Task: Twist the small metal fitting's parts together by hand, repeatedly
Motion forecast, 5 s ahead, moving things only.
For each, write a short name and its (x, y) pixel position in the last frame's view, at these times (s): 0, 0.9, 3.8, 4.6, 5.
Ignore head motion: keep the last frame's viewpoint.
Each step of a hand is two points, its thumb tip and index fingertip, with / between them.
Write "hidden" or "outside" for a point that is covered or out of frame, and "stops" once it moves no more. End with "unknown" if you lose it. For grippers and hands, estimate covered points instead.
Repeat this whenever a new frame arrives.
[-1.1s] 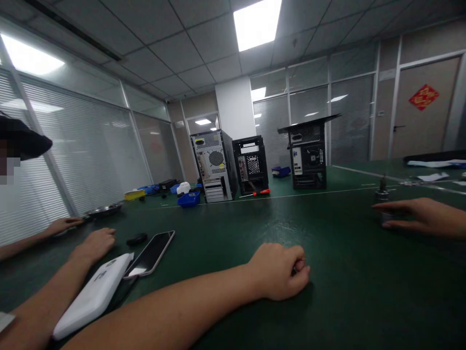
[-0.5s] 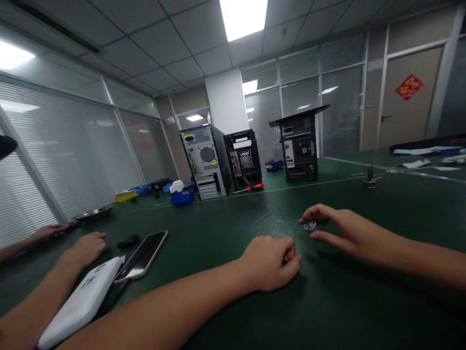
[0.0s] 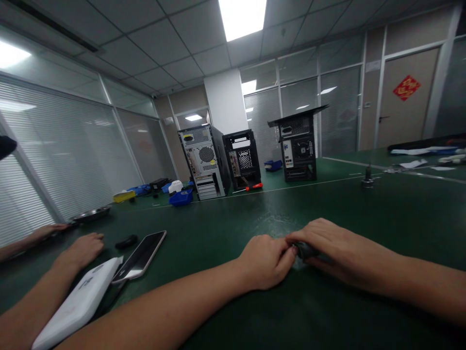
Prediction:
small cylindrical metal fitting: (302, 250) (301, 254) (366, 204) stops
left hand: (296, 252)/(292, 258) (300, 257)/(296, 262) (355, 305)/(347, 274) (276, 243)/(266, 253) (276, 243)/(267, 253)
right hand: (311, 262)/(284, 241) (309, 254)/(300, 254) (361, 195)/(360, 197) stops

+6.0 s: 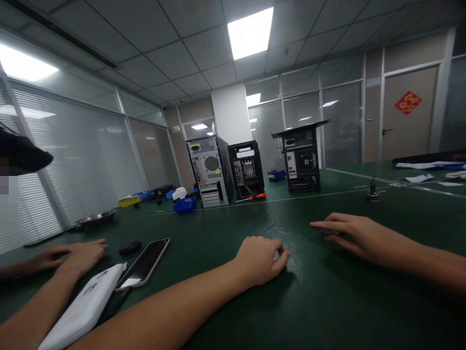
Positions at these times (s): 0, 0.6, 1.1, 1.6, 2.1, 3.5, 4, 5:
small cylindrical metal fitting: (336, 233) (302, 259) (311, 251) (312, 274) (315, 254) (372, 219) stops
left hand: (290, 255)/(282, 257) (296, 259)/(290, 265) (294, 267)/(294, 258) (304, 281)/(295, 283) (302, 273)/(303, 268) (300, 273)/(305, 273) stops
right hand: (332, 239)/(312, 225) (316, 267)/(290, 248) (314, 264)/(302, 251) (310, 287)/(305, 280) (310, 258)/(309, 255) (371, 206)/(368, 205) (367, 208)/(366, 209) (367, 208)/(364, 210)

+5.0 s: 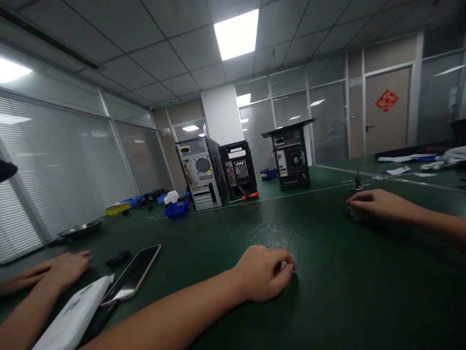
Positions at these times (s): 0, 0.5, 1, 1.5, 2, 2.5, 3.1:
small cylindrical metal fitting: (355, 213) (344, 213) (292, 257) (296, 246) (308, 256) (305, 268) (345, 208)
left hand: (291, 271)/(295, 271) (292, 270)/(296, 270) (287, 254)/(280, 265) (284, 254)/(284, 252) (285, 264)/(286, 256) (294, 268)/(294, 271) (290, 263)/(294, 264)
right hand: (352, 202)/(350, 204) (344, 218)/(331, 205) (301, 264)/(278, 251) (303, 256)/(283, 236) (307, 264)/(290, 247) (304, 268)/(293, 264) (332, 207)/(333, 210)

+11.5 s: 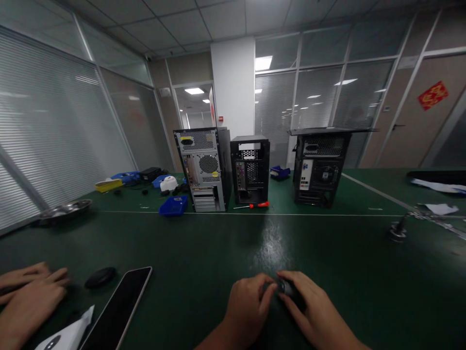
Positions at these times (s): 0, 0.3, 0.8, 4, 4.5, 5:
left hand: (273, 286)/(275, 288) (275, 289)/(277, 285) (280, 300)/(277, 306) (278, 305)/(274, 311) stops
right hand: (284, 298)/(275, 280) (285, 297)/(278, 285) (284, 312)/(270, 293) unknown

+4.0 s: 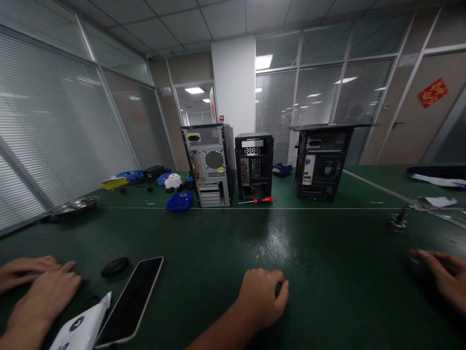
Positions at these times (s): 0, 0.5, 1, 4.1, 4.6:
left hand: (286, 285)/(282, 291) (286, 285)/(282, 290) (287, 284)/(281, 290) (296, 300)/(285, 307) (296, 301)/(286, 307)

